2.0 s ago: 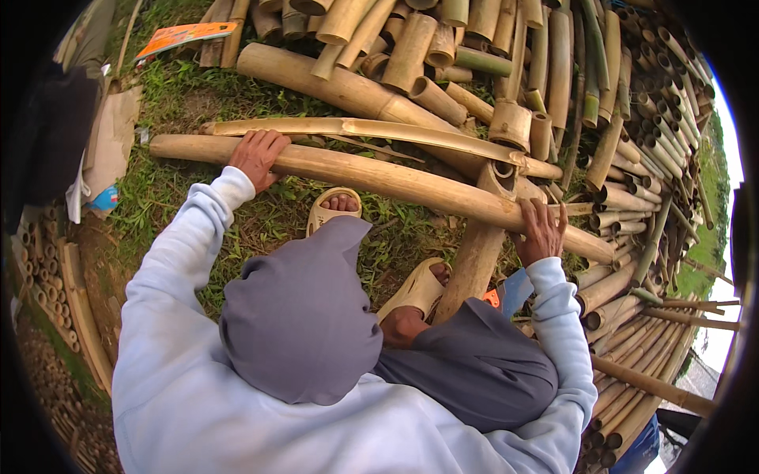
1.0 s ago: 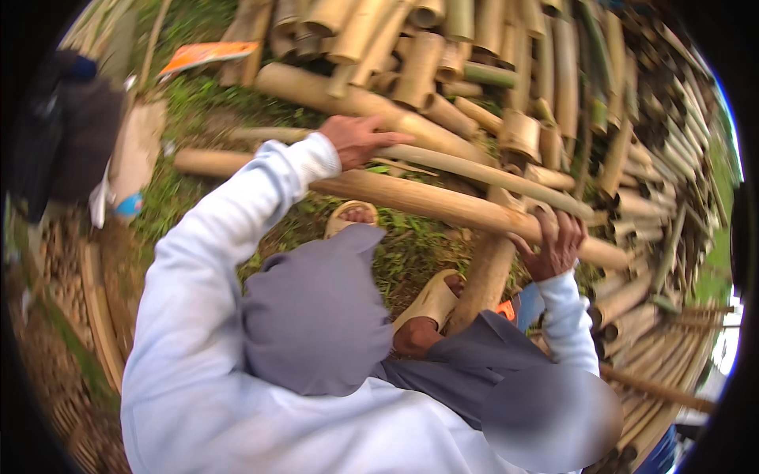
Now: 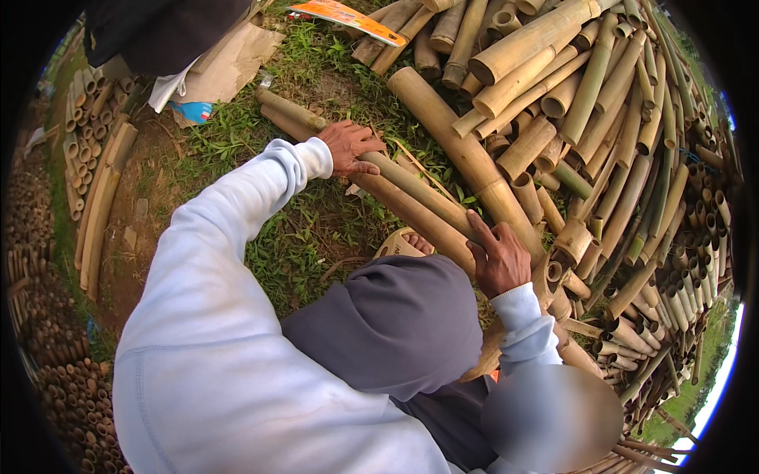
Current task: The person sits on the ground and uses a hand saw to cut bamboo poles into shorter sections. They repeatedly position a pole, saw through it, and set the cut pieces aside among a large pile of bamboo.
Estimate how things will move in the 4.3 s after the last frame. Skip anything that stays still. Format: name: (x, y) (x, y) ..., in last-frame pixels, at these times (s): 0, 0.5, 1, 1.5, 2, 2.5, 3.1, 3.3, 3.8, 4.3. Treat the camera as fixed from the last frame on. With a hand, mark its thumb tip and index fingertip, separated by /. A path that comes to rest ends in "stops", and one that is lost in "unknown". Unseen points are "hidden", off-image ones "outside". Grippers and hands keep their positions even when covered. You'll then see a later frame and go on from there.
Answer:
long tan bamboo pole: (427, 225) (435, 242) (451, 256) (481, 207) (486, 206) (480, 203) (518, 222) (522, 228) (520, 219) (516, 222)
split bamboo strip: (379, 162) (383, 185) (397, 195) (433, 139) (450, 142) (436, 134) (464, 157) (469, 160) (456, 149) (463, 156)
hand saw with orange handle: (495, 374) (495, 374) (495, 374) (495, 374) (520, 382) (507, 372) (517, 384) (539, 403) (601, 467) (554, 328)
left hand: (378, 177)/(382, 146) (395, 228)/(420, 184) (405, 233)/(432, 204) (434, 174)/(462, 157) (435, 171)/(471, 150) (435, 170)/(463, 148) (468, 193)/(493, 171) (478, 204)/(498, 176) (504, 180)/(499, 177) (503, 210)/(508, 180)
right hand: (474, 247)/(474, 213) (465, 265)/(468, 239) (516, 333)/(544, 296) (539, 290)/(565, 268) (519, 384)/(520, 384) (467, 379)/(485, 382) (491, 385)/(493, 393) (512, 408)/(508, 412) outside (510, 363)/(514, 360)

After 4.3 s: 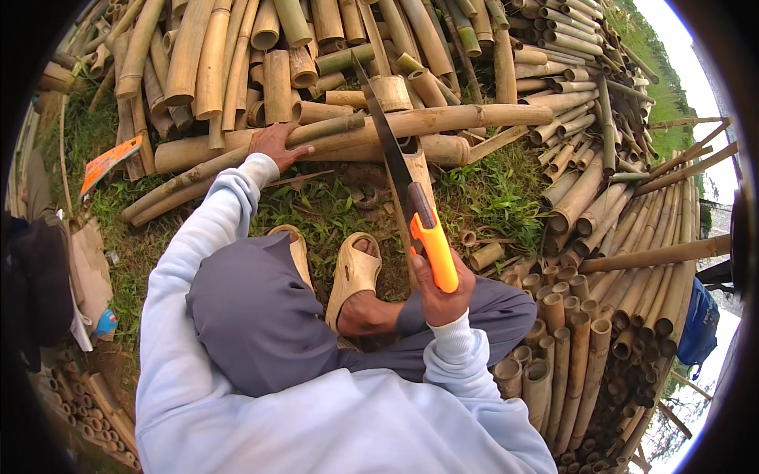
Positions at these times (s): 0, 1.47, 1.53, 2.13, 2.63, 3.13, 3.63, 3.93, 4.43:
hand saw with orange handle: (410, 192) (406, 246) (402, 227) (383, 147) (387, 162) (398, 196) (398, 212) (380, 164) (379, 153)
left hand: (309, 147)/(293, 123) (325, 158)/(320, 127) (325, 158)/(320, 128) (330, 153)/(325, 123) (329, 153)/(322, 123) (329, 153)/(321, 124) stops
right hand: (417, 257)/(423, 249) (406, 303)/(410, 287) (403, 282)/(406, 273) (390, 216)/(395, 223) (391, 231)/(395, 226) (402, 262)/(404, 252) (401, 275)/(405, 260) (382, 232)/(387, 231) (384, 224)/(389, 227)

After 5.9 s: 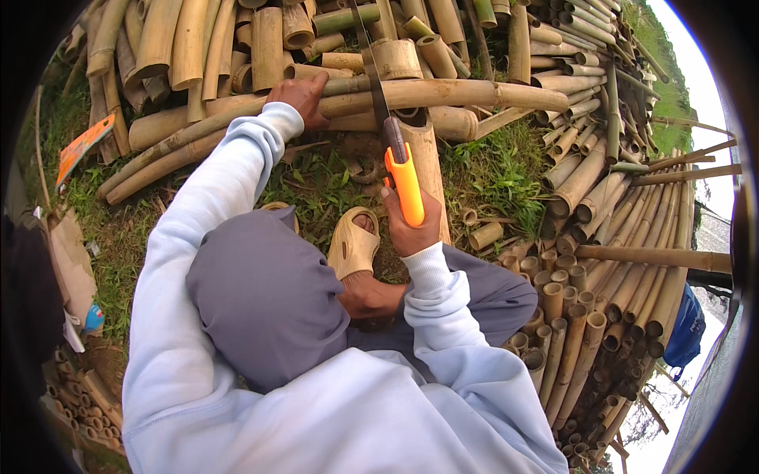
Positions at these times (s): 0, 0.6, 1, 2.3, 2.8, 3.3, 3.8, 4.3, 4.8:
long tan bamboo pole: (333, 105) (328, 104) (336, 106) (324, 107) (324, 107) (325, 104) (310, 106) (325, 102) (327, 104)
split bamboo strip: (228, 117) (220, 119) (229, 116) (234, 115) (232, 112) (218, 122) (200, 216) (260, 192) (260, 192)
hand saw with orange handle: (388, 118) (392, 161) (387, 111) (412, 251) (408, 241) (378, 124) (378, 124) (377, 126) (396, 186)
left hand: (322, 119)/(314, 88) (318, 115)/(310, 82) (326, 120)/(317, 88) (315, 123)/(308, 87) (314, 118)/(309, 80) (322, 97)/(310, 76) (317, 178)/(295, 158) (312, 118)/(312, 93) (310, 120)/(315, 96)
right hand: (387, 193)/(394, 203) (393, 235)/(396, 233) (384, 180)/(390, 187) (414, 314)/(417, 297) (410, 297)/(414, 284) (379, 190)/(379, 187) (378, 189)/(379, 187) (377, 187)/(381, 188) (402, 254)/(405, 249)

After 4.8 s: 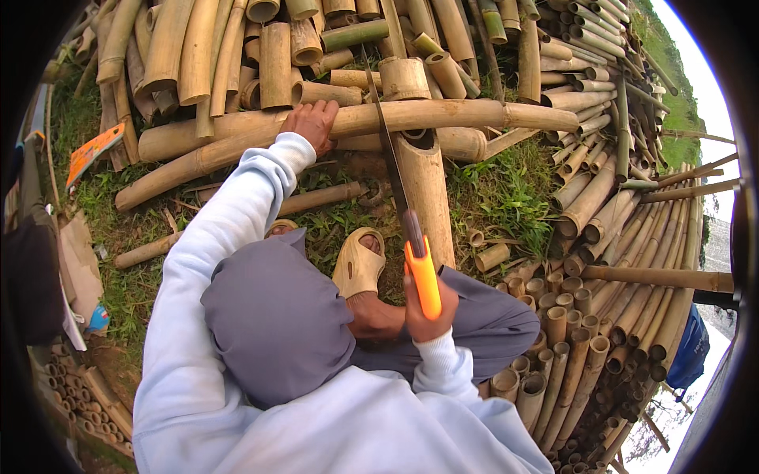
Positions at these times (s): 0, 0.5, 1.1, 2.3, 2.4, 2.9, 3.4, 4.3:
hand saw with orange handle: (404, 211) (402, 190) (397, 170) (427, 280) (411, 209) (401, 165) (419, 239) (400, 163)
left hand: (322, 138)/(327, 114) (332, 139)/(333, 109) (330, 136)/(332, 107) (334, 139)/(335, 113) (337, 139)/(335, 112) (335, 135)/(337, 110) (337, 136)/(333, 111) (343, 134)/(341, 108)
right hand: (407, 279)/(410, 274) (407, 263)/(411, 261) (397, 243)/(403, 246) (429, 346)/(432, 331) (419, 278)/(422, 279) (392, 237)/(398, 232) (428, 313)/(432, 312) (398, 234)/(402, 238)

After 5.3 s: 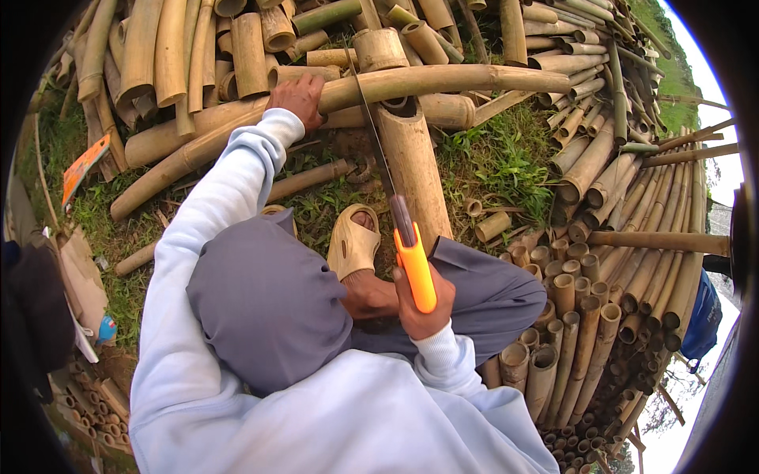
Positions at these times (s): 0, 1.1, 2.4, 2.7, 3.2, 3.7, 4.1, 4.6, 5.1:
hand saw with orange handle: (394, 196) (384, 135) (433, 194) (433, 194) (421, 174) (405, 174) (398, 170) (403, 168) (395, 161)
left hand: (315, 112)/(313, 88) (325, 114)/(323, 89) (321, 111)/(323, 75) (322, 116)/(317, 83) (324, 117)/(323, 83) (332, 118)/(316, 96) stops
right hand: (397, 273)/(401, 263) (384, 205)/(388, 204) (436, 283)/(445, 271) (433, 283)/(440, 275) (427, 255)/(433, 249) (416, 246)/(420, 231) (403, 243)/(408, 239) (411, 245)/(410, 228) (403, 234)/(403, 228)

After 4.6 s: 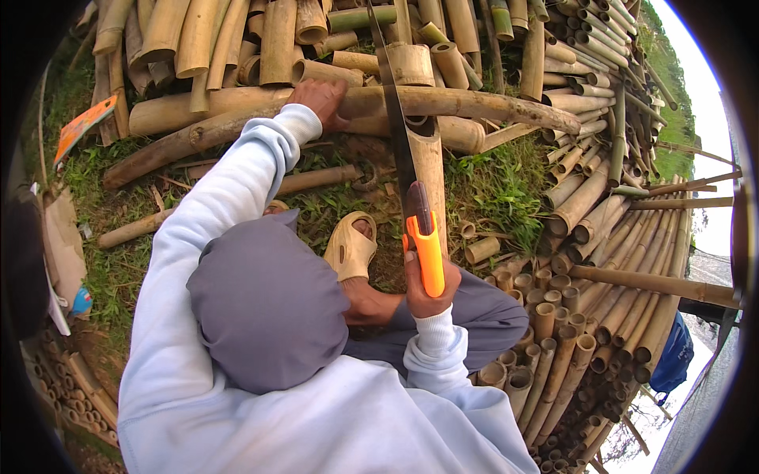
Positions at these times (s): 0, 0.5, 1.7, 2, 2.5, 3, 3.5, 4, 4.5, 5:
long tan bamboo pole: (342, 103) (339, 102) (343, 105) (343, 101) (343, 101) (343, 100) (342, 101) (343, 101) (345, 100) (336, 124)
hand saw with orange handle: (410, 184) (405, 176) (415, 233) (414, 231) (414, 235) (413, 241) (411, 242) (400, 184) (402, 142) (394, 120)
left hand: (345, 120)/(332, 93) (343, 120)/(329, 94) (342, 123)/(329, 97) (343, 120)/(330, 94) (339, 119)/(329, 92) (338, 120)/(329, 92) (337, 120)/(329, 92) (342, 118)/(331, 92) (342, 120)/(333, 92) (331, 141)/(335, 112)
right hand: (408, 259)/(409, 242) (403, 248)/(403, 241) (413, 297)/(419, 279) (412, 297)/(419, 278) (411, 298)/(417, 292) (411, 303)/(416, 295) (406, 299)/(410, 292) (394, 254)/(396, 249) (398, 222)/(401, 219) (393, 200)/(396, 201)

